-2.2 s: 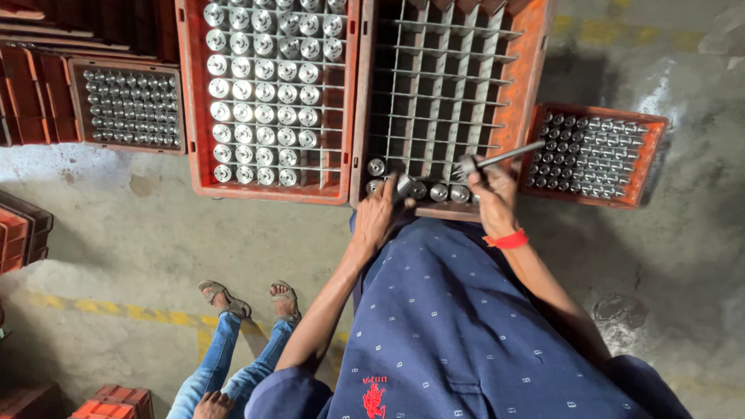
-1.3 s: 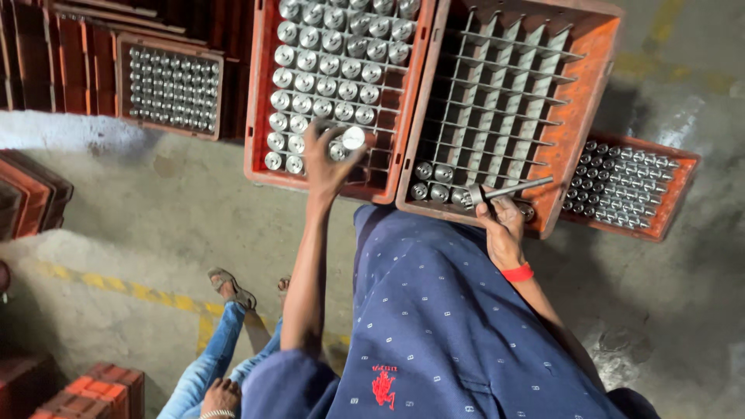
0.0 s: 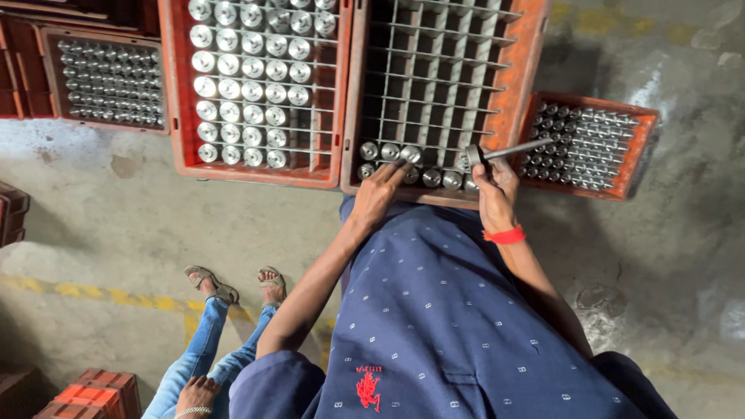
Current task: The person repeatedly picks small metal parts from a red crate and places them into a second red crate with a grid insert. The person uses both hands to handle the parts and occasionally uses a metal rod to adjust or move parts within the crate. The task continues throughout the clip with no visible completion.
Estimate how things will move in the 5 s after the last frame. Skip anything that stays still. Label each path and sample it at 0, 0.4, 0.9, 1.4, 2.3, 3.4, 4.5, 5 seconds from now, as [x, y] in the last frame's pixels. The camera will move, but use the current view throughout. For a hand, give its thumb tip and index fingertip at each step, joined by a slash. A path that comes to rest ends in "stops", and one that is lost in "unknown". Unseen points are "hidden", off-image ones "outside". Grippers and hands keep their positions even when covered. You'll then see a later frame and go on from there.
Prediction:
metal rod gauge with cylindrical head: [498, 152] [485, 158] [466, 156] [457, 162] [512, 138] [462, 150] [532, 163] [504, 161]
silver cylindrical metal part: [299, 95] [305, 96] [299, 121] [422, 183] [433, 157] hidden [433, 157] [433, 157]
silver cylindrical metal part: [300, 72] [300, 72] [300, 72] [300, 72] [300, 72] [368, 154] [447, 160] [449, 159]
left hand: [392, 182]/[407, 158] [324, 102]/[305, 75] [337, 118]/[338, 115] [422, 193]/[415, 176] [406, 182]/[423, 157] [391, 158]/[374, 138] [426, 187]/[435, 166] [310, 73]/[291, 48]
right hand: [473, 169]/[479, 149] [458, 175]/[461, 153] [441, 174]/[445, 154] [432, 188]/[435, 158] [481, 157]/[489, 138] [439, 174]/[443, 150] [499, 179]/[508, 156] [475, 176]/[484, 154]

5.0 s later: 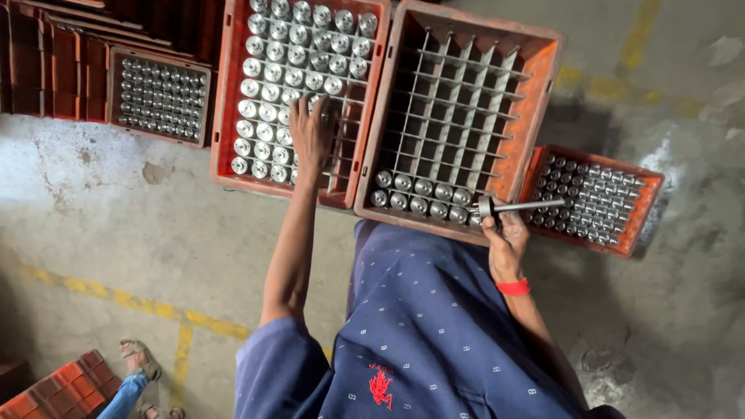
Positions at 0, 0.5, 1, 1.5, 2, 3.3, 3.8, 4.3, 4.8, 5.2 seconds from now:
metal rod gauge with cylindrical head: [512, 206] [497, 206] [477, 195] [486, 204] [535, 207] [477, 203] [485, 222] [530, 212] [497, 204] [491, 206]
silver cylindrical metal part: [333, 85] [327, 88] [421, 210] [453, 225] [479, 201] stops
silver cylindrical metal part: [301, 159] [301, 159] [301, 159] [301, 159] [301, 159] [416, 222] [450, 233] [393, 163] stops
silver cylindrical metal part: [299, 177] [299, 177] [299, 177] [299, 177] [299, 177] [299, 177] [299, 177] [299, 177] [302, 178] [281, 185]
left hand: [338, 108]/[325, 84] [347, 98]/[326, 73] [429, 217]/[423, 202] [459, 238]/[449, 216] [441, 225]/[460, 207] [426, 233]/[419, 217] [452, 250]/[444, 228] [372, 185]/[382, 155] [316, 183]/[303, 171] [300, 193]/[282, 183]
right hand: [483, 218]/[493, 198] [467, 217]/[475, 196] [450, 218]/[455, 192] [465, 228]/[466, 202] [507, 217]/[516, 199] [450, 226]/[455, 201] [460, 247]/[462, 219] [496, 224]/[506, 202] [467, 221]/[476, 199] [461, 224]/[469, 199]

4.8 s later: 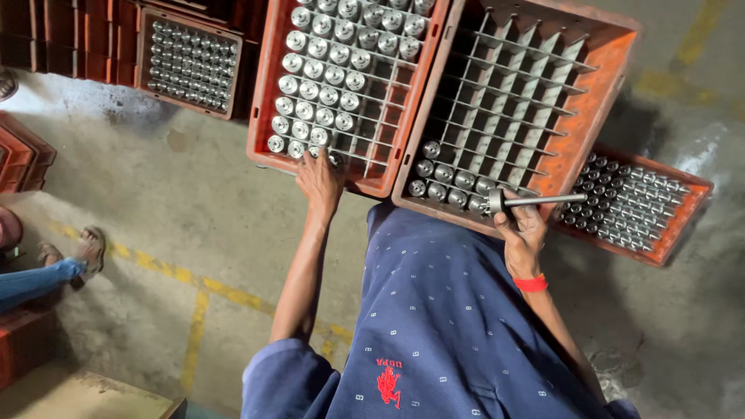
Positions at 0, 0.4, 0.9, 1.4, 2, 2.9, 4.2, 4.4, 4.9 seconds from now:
metal rod gauge with cylindrical head: [529, 200] [522, 201] [529, 195] [539, 208] [549, 183] [532, 179] [584, 174] [572, 184] [556, 194]
silver cylindrical metal part: [333, 159] [314, 166] [461, 210] [479, 225] [447, 164] [457, 151] [433, 153] [440, 153] [450, 154]
silver cylindrical metal part: [343, 121] [343, 121] [343, 121] [343, 121] [343, 121] [343, 125] [462, 163] [466, 158] [470, 161]
left hand: [341, 163]/[328, 150] [327, 174]/[309, 162] [458, 215]/[453, 201] [471, 236]/[472, 208] [426, 182]/[446, 155] [373, 129]/[356, 115] [452, 187]/[454, 151] [439, 177]/[458, 153] [382, 137]/[384, 112]
right hand: [495, 215]/[506, 193] [488, 217]/[498, 193] [492, 220]/[500, 191] [506, 231]/[511, 204] [515, 196]/[527, 175] [504, 191]/[510, 170] [547, 185]/[553, 169] [540, 189]/[544, 178] [523, 200]/[528, 189]

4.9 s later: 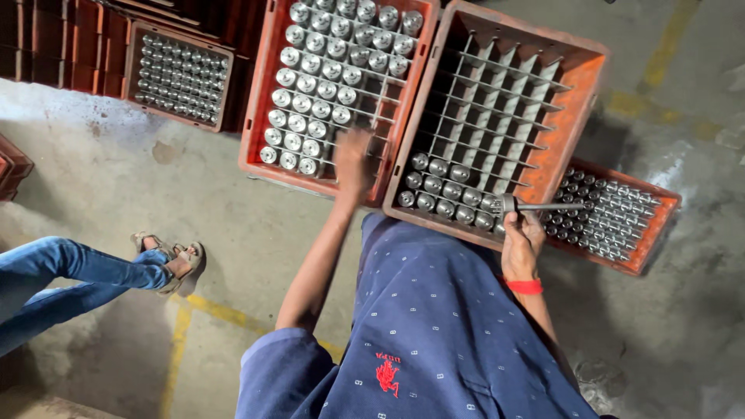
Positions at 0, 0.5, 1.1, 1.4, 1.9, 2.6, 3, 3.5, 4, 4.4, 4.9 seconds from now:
metal rod gauge with cylindrical head: [538, 206] [518, 208] [488, 203] [510, 194] [545, 211] [505, 205] [486, 189] [507, 199] [551, 212] [537, 215] [512, 207]
silver cylindrical metal part: [341, 115] [326, 125] [450, 220] [457, 217] [479, 179] stops
silver cylindrical metal part: [346, 95] [346, 95] [346, 95] [346, 95] [346, 95] [346, 126] [435, 209] [469, 224] [498, 185] stops
silver cylindrical metal part: [352, 76] [352, 76] [352, 76] [352, 76] [352, 76] [352, 76] [352, 76] [352, 76] [352, 76] [350, 76] [370, 140]
left hand: [371, 150]/[373, 126] [346, 135]/[328, 115] [446, 228]/[444, 208] [453, 227]/[445, 201] [397, 165]/[404, 152] [371, 137]/[358, 125] [431, 219]/[430, 198] [466, 238]/[458, 213] [432, 201]/[450, 176] [359, 78]/[341, 46] [397, 148]/[396, 144]
right hand: [507, 212]/[511, 201] [490, 217]/[497, 199] [459, 226]/[466, 197] [483, 210]/[488, 191] [514, 221]/[521, 207] [475, 217]/[482, 199] [456, 210]/[463, 188] [483, 223]/[483, 203] [518, 223]/[527, 206] [504, 225]/[514, 208] [483, 222]/[490, 202]

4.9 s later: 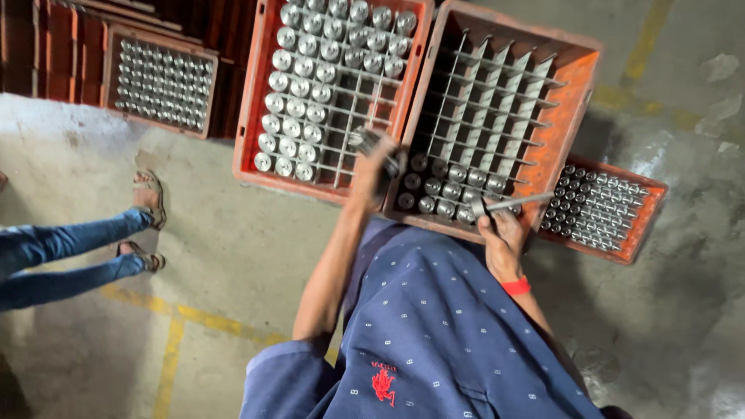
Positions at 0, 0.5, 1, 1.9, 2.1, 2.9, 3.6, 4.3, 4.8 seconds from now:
metal rod gauge with cylindrical head: [506, 203] [490, 210] [580, 210] [560, 245] [556, 252] [501, 195] [541, 178] [542, 221] [539, 209]
silver cylindrical metal part: [365, 142] [448, 229] [507, 191] [517, 190] stops
silver cylindrical metal part: [393, 66] [393, 66] hidden hidden [391, 68] [450, 220] [427, 144] stops
left hand: [390, 149]/[389, 145] [456, 240]/[451, 220] [471, 217]/[494, 186] unknown
right hand: [478, 219]/[484, 198] [464, 235]/[466, 205] [541, 219]/[550, 201] [530, 252]/[537, 235] [530, 259]/[537, 242] [475, 222]/[478, 189] [511, 187]/[517, 169] [512, 227]/[520, 212] [508, 213]/[514, 198]

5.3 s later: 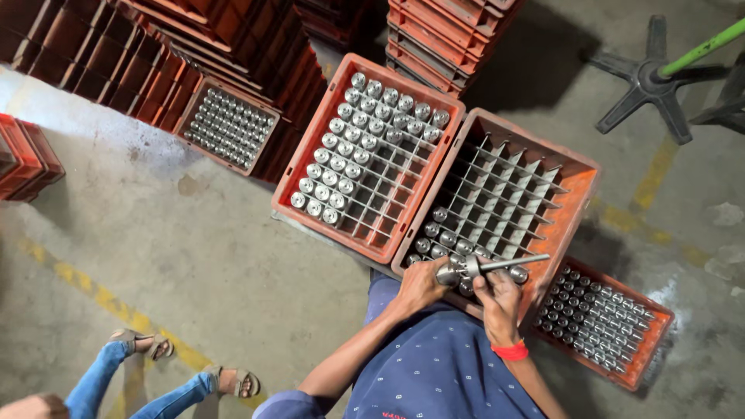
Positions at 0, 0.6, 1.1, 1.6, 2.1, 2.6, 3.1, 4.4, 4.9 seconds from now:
metal rod gauge with cylindrical head: [501, 264] [543, 277] [535, 316] [541, 328] [500, 278] [491, 290] [541, 307] [518, 278] [493, 277]
silver cylindrical metal part: [449, 272] [446, 250] [446, 199] stops
silver cylindrical metal part: [395, 135] [395, 135] [395, 135] [391, 141] [433, 279] [448, 303] [443, 228] [453, 225] [453, 225]
silver cylindrical metal part: [416, 127] [416, 127] [416, 127] [416, 127] [416, 127] [416, 127] [416, 127] [444, 240] [456, 290]
left hand: [449, 284]/[450, 268] [446, 263]/[436, 236] [404, 174]/[412, 165] [403, 150]/[389, 126] [434, 291]/[431, 275] [456, 322]/[446, 298] [425, 243]/[446, 227] [454, 255]/[452, 238] [464, 314]/[459, 291]
right hand: [472, 279]/[478, 259] [515, 287]/[518, 274] [506, 315]/[511, 306] [511, 324]/[516, 311] [466, 294]/[475, 272] [469, 308]/[473, 286] [509, 310]/[517, 299] [490, 291]/[500, 271] [474, 298]/[478, 275]

